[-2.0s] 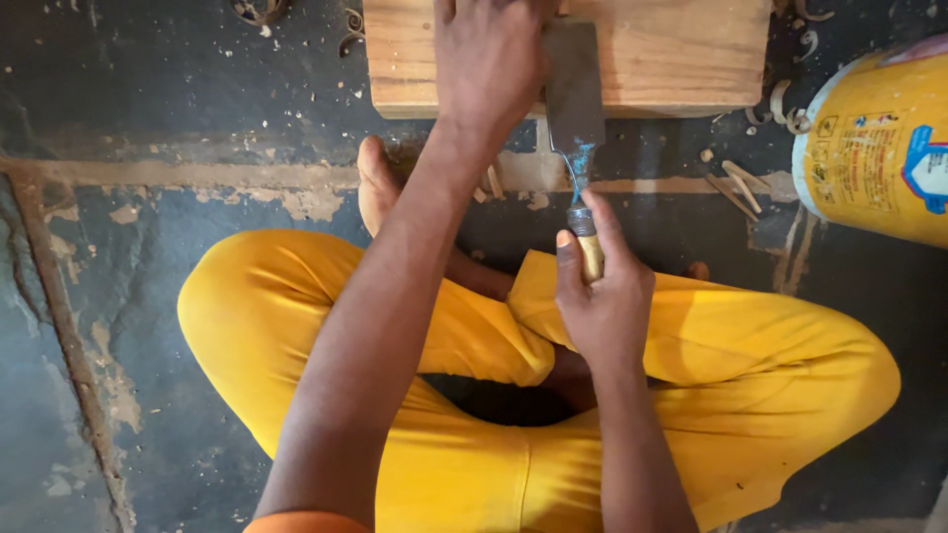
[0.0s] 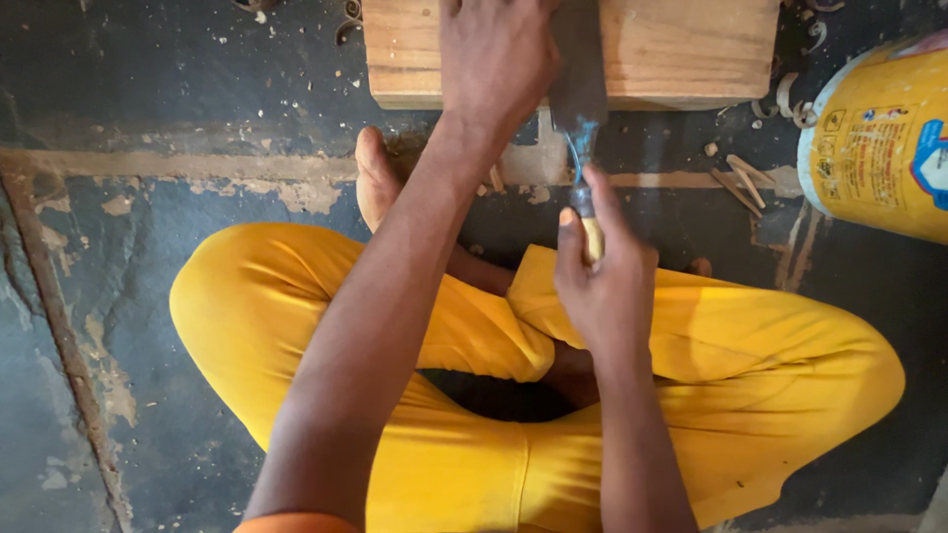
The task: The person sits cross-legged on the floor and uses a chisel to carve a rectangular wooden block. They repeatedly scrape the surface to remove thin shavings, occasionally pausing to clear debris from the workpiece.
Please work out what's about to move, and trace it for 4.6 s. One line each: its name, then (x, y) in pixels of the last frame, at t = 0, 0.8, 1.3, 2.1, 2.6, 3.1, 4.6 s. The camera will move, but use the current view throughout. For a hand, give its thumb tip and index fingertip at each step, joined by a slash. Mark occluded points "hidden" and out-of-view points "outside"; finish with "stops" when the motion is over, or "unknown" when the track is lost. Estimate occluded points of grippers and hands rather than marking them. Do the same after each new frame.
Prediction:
wide chisel with wooden handle: (581, 130) (574, 144) (574, 142) (575, 143) (573, 143) (566, 145) (566, 109)
left hand: (527, 33)/outside (533, 40)/(546, 11) (529, 35)/(542, 8) (532, 28)/(542, 6) (529, 28)/(540, 10) (543, 61)/(553, 12) (594, 96)/(585, 62)
right hand: (568, 214)/(589, 165) (562, 226)/(583, 181) (562, 227)/(584, 184) (563, 229)/(583, 184) (561, 227)/(582, 183) (554, 228)/(572, 182) (547, 206)/(566, 200)

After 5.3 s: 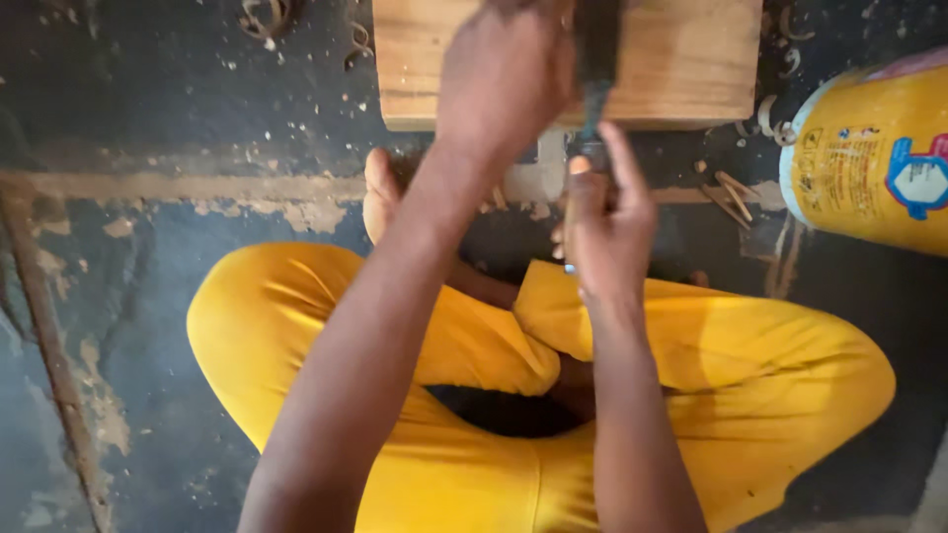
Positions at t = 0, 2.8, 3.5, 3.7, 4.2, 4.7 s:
wide chisel with wooden handle: (594, 96) (581, 147) (582, 147) (582, 147) (584, 147) (587, 140)
right hand: (573, 169)/(601, 121) (566, 232)/(588, 189) (567, 232)/(588, 188) (566, 231)/(588, 188) (573, 231)/(591, 186) (582, 223)/(598, 185)

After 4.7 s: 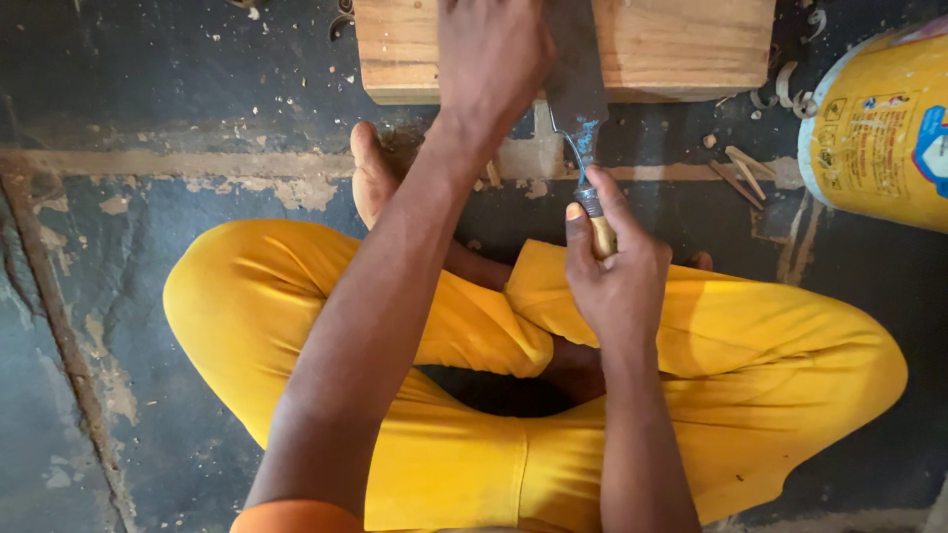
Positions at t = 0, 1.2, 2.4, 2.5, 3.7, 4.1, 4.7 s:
wide chisel with wooden handle: (581, 121) (614, 71) (568, 134) (568, 134) (569, 131) (570, 131) (578, 128)
right hand: (575, 211)/(593, 170) (590, 168)/(613, 122) (556, 218)/(578, 177) (555, 217)/(578, 175) (555, 216)/(577, 174) (557, 218)/(578, 174) (573, 210)/(589, 173)

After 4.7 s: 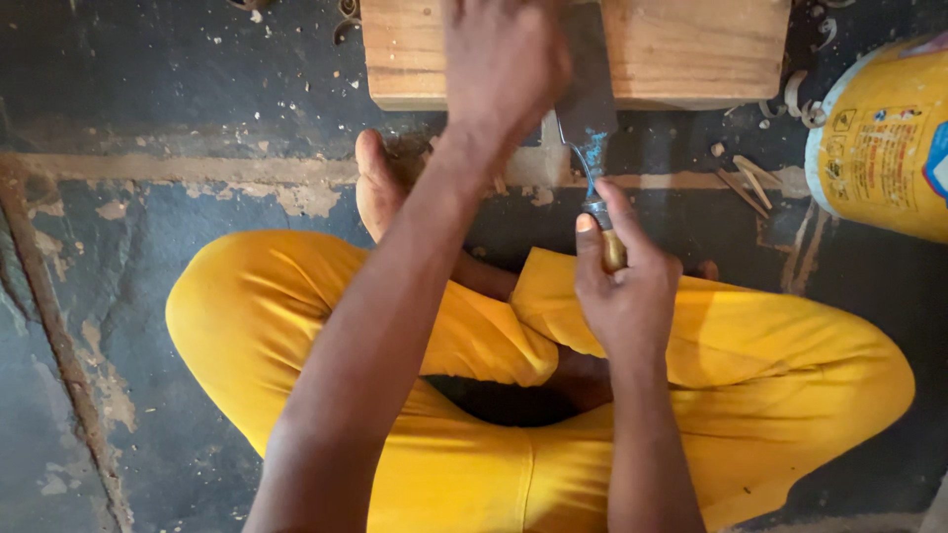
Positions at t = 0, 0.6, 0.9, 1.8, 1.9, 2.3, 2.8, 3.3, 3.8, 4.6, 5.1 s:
wide chisel with wooden handle: (591, 139) (579, 117) (574, 56) (610, 156) (614, 135) (631, 147) (614, 146) (584, 137) (576, 134) (582, 71) (627, 139)
right hand: (584, 223)/(602, 185) (574, 216)/(592, 184) (561, 159)/(579, 137) (595, 240)/(621, 201) (597, 225)/(623, 184) (609, 232)/(638, 188) (599, 233)/(625, 187) (571, 226)/(594, 183) (563, 216)/(584, 170) (559, 137)/(569, 93) (606, 209)/(635, 166)

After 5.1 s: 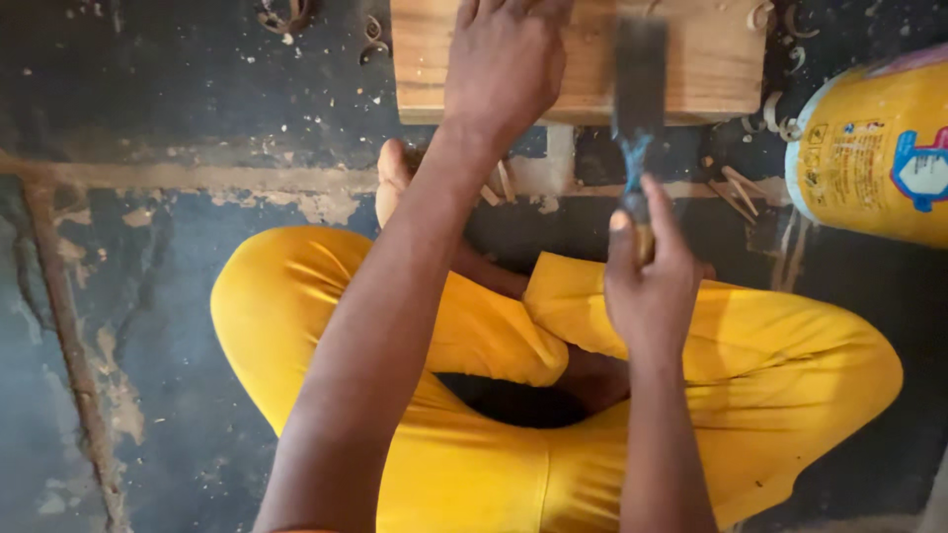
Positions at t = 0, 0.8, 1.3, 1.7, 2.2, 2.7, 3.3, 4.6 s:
wide chisel with wooden handle: (635, 147) (672, 133) (624, 135) (602, 145) (595, 141) (592, 107) (614, 89) (616, 157)
left hand: (547, 36)/(560, 5) (541, 46)/(562, 22) (545, 47)/(562, 24) (549, 46)/(556, 31) (548, 54)/(550, 42) (584, 125)/(592, 19) (558, 42)/outside (562, 29)/(571, 12)
right hand: (617, 210)/(643, 171) (634, 217)/(665, 178) (607, 222)/(631, 181) (588, 227)/(609, 188) (582, 219)/(601, 177) (570, 172)/(588, 125) (599, 151)/(616, 109) (597, 234)/(630, 185)

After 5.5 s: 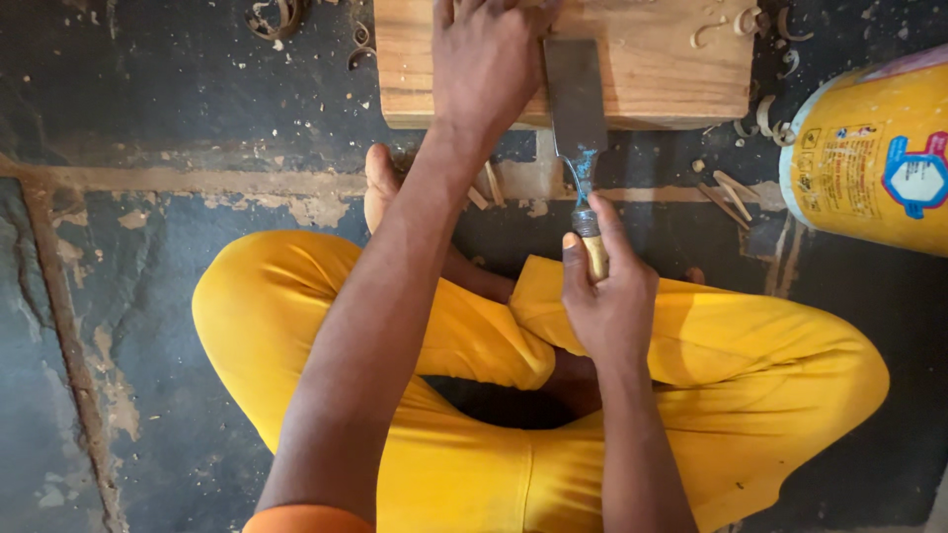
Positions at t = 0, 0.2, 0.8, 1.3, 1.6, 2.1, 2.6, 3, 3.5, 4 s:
wide chisel with wooden handle: (581, 157) (578, 152) (562, 121) (573, 98) (616, 150) (580, 153) (572, 104) (564, 74) (582, 162) (576, 143)
left hand: (520, 31)/(550, 1) (518, 35)/(549, 4) (551, 100)/(562, 65) (541, 67)/(560, 13) (515, 50)/(536, 27) (516, 40)/(542, 12) (532, 69)/(561, 22) (541, 81)/outside (513, 44)/(539, 21) (519, 49)/(537, 22)
right hand: (570, 236)/(594, 192) (570, 240)/(590, 196) (553, 203)/(567, 145) (555, 169)/(579, 121) (594, 232)/(623, 183) (567, 232)/(588, 190) (553, 183)/(568, 131) (551, 149)/(569, 87) (567, 236)/(592, 194) (563, 226)/(583, 178)

